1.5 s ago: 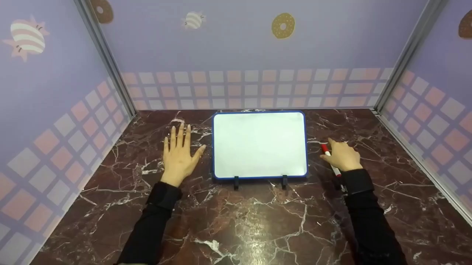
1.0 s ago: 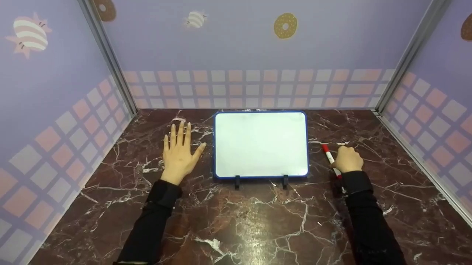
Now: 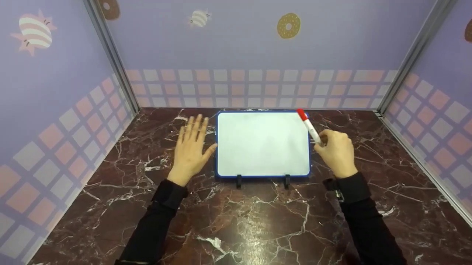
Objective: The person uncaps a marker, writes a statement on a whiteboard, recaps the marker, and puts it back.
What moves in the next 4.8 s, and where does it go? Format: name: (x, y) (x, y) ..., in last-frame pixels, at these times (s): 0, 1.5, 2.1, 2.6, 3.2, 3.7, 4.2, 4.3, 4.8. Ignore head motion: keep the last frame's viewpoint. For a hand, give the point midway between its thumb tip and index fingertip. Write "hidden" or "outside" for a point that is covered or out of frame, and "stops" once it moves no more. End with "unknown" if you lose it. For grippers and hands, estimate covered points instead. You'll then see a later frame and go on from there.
white marker with red end: (313, 132) (263, 163) (275, 153) (277, 152) (277, 152) (273, 153) (263, 166) (262, 167) (267, 161)
red marker cap: (302, 115) (241, 163) (210, 145) (190, 159) (189, 164) (186, 167) stops
left hand: (210, 130) (241, 161) (211, 144) (188, 157) (186, 161) (228, 142) (251, 163) stops
right hand: (316, 138) (272, 161) (286, 153) (289, 153) (289, 153) (284, 154) (268, 164) (267, 165) (266, 148)

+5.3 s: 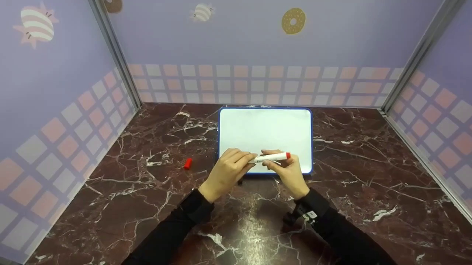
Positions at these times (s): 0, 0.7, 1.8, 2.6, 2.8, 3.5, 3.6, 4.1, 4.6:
white marker with red end: (268, 158) (264, 136) (250, 139) (251, 142) (250, 143) (256, 143) (256, 141) (255, 140) (254, 145)
left hand: (252, 157) (213, 123) (217, 138) stops
right hand: (260, 154) (258, 131) (240, 133) (242, 137) (241, 137) (247, 136) (247, 135) (246, 134) (246, 141)

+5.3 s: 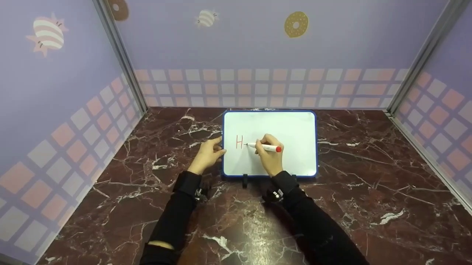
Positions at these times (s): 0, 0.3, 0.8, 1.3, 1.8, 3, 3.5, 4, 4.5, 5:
white marker with red end: (265, 147) (263, 145) (264, 149) (270, 144) (268, 140) (275, 141) (274, 140) (273, 141) (275, 146) (280, 145)
right hand: (256, 142) (255, 140) (255, 144) (262, 139) (259, 134) (266, 134) (265, 134) (266, 136) (268, 142) (272, 140)

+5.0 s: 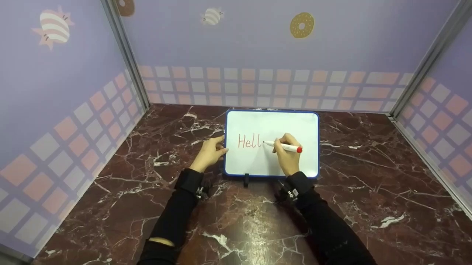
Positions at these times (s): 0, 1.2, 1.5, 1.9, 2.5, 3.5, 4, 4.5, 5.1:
white marker with red end: (282, 146) (281, 144) (288, 144) (295, 146) (295, 145) (300, 146) (303, 145) (309, 144) (307, 145)
right hand: (275, 140) (275, 139) (282, 139) (289, 141) (289, 140) (293, 141) (297, 141) (302, 139) (302, 140)

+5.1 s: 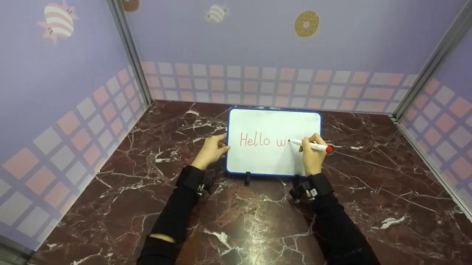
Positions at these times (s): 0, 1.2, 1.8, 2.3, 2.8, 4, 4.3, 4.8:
white marker with red end: (310, 145) (317, 144) (316, 144) (318, 145) (321, 144) (322, 145) (325, 145) (331, 144)
right hand: (304, 140) (312, 139) (310, 140) (312, 141) (316, 139) (317, 141) (321, 141) (326, 140)

